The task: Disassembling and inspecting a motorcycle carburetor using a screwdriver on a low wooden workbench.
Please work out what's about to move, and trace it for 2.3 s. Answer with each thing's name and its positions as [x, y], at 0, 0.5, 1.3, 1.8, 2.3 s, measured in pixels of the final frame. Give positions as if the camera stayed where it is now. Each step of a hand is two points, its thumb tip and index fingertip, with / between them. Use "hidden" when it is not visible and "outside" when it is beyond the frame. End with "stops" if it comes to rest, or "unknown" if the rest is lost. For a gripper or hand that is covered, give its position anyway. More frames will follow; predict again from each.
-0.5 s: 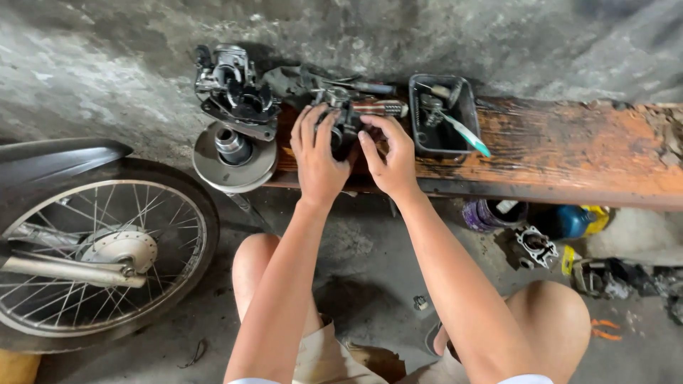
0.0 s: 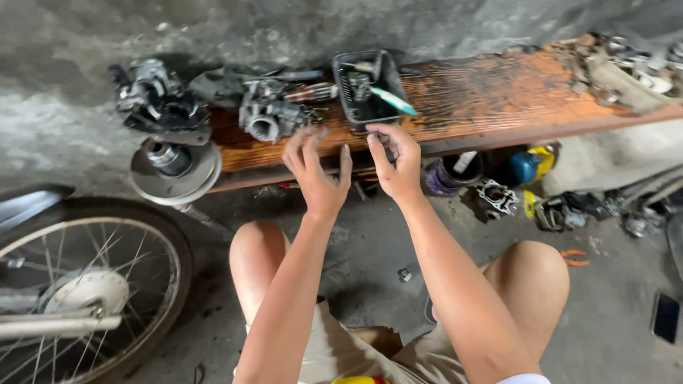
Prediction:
small metal part: [404, 274] [404, 274] [404, 274] [414, 259] [410, 262]
left hand: [345, 145]/[328, 134] [436, 200]/[426, 188] [423, 232]/[418, 242] [420, 241]/[411, 249] [415, 246]/[405, 253]
right hand: [371, 136]/[366, 128] [450, 179]/[444, 178] [438, 239]/[435, 239] [434, 244]/[428, 249] [435, 248]/[425, 255]

